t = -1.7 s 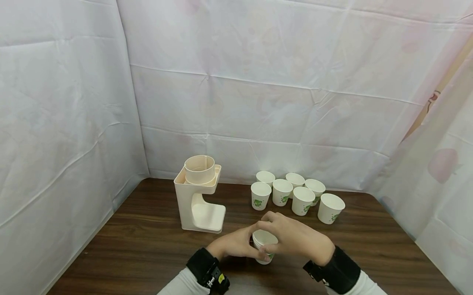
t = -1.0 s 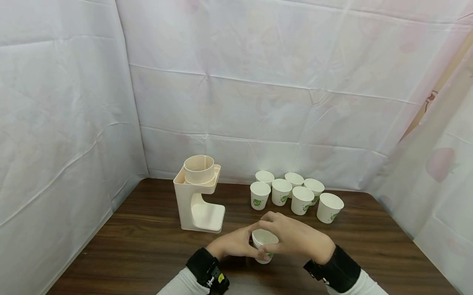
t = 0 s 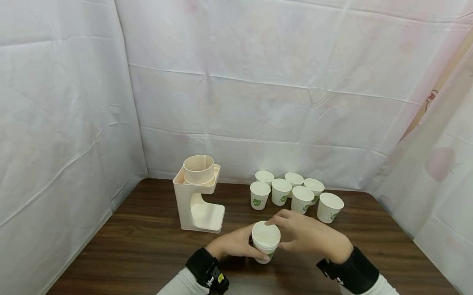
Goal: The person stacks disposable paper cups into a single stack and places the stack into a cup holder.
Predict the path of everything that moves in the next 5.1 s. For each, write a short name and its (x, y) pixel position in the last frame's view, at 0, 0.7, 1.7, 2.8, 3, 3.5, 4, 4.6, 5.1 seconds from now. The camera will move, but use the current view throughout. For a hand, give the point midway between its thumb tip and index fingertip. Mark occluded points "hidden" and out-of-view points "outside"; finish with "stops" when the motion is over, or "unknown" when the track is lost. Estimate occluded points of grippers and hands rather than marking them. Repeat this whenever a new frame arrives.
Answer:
right hand: (272, 238) (286, 222) (317, 201) (320, 202) (320, 202) (321, 206) stops

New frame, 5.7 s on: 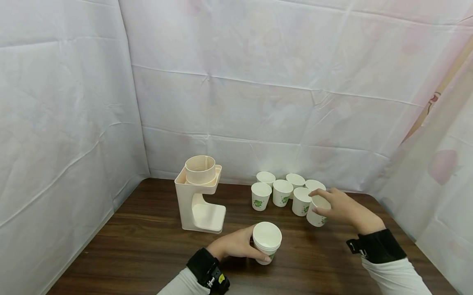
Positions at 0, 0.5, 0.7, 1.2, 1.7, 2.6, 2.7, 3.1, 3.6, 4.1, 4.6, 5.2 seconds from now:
white paper cup with green logo: (319, 211) (308, 209) (305, 210) (294, 213) (284, 220) (272, 229) (272, 230) (270, 234) (268, 238) stops
right hand: (312, 205) (302, 203) (299, 203) (289, 208) (277, 217) (264, 229) (263, 231) (262, 235) (260, 241) stops

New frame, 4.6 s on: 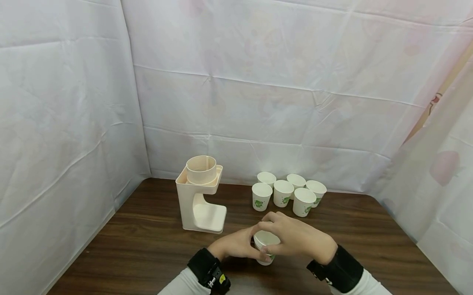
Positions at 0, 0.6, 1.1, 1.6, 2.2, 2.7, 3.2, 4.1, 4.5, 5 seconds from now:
right hand: (259, 244) (260, 241) (269, 239) (281, 226) (292, 211) (300, 201) (300, 194) (297, 194) (296, 197) (295, 202)

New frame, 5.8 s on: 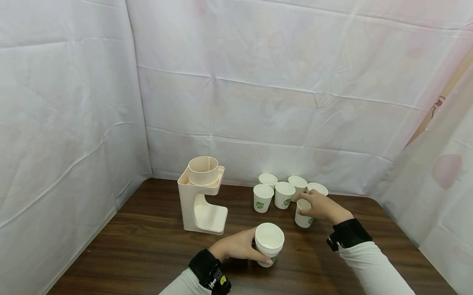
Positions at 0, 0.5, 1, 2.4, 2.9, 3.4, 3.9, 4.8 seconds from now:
white paper cup with green logo: (304, 213) (305, 213) (303, 210) (291, 214) (284, 221) (275, 228) (270, 234) (268, 240)
right hand: (297, 208) (299, 208) (296, 204) (282, 209) (275, 219) (265, 228) (261, 237) (258, 246)

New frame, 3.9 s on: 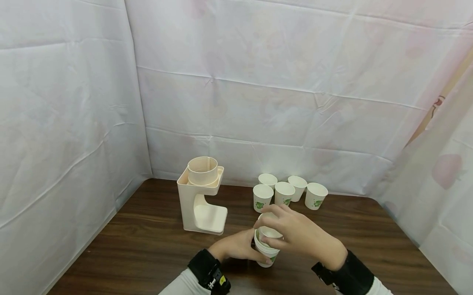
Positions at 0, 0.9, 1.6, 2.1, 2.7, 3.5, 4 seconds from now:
right hand: (260, 237) (257, 246) (258, 245) (265, 235) (271, 216) (267, 199) (262, 193)

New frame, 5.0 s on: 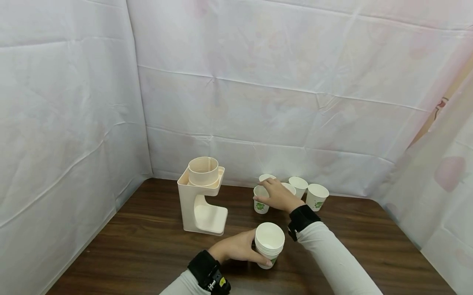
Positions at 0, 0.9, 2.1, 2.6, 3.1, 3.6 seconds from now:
white paper cup with green logo: (261, 200) (262, 203) (263, 209) (264, 211) (271, 205) (278, 205)
right hand: (255, 192) (254, 197) (254, 206) (256, 208) (265, 202) (272, 201)

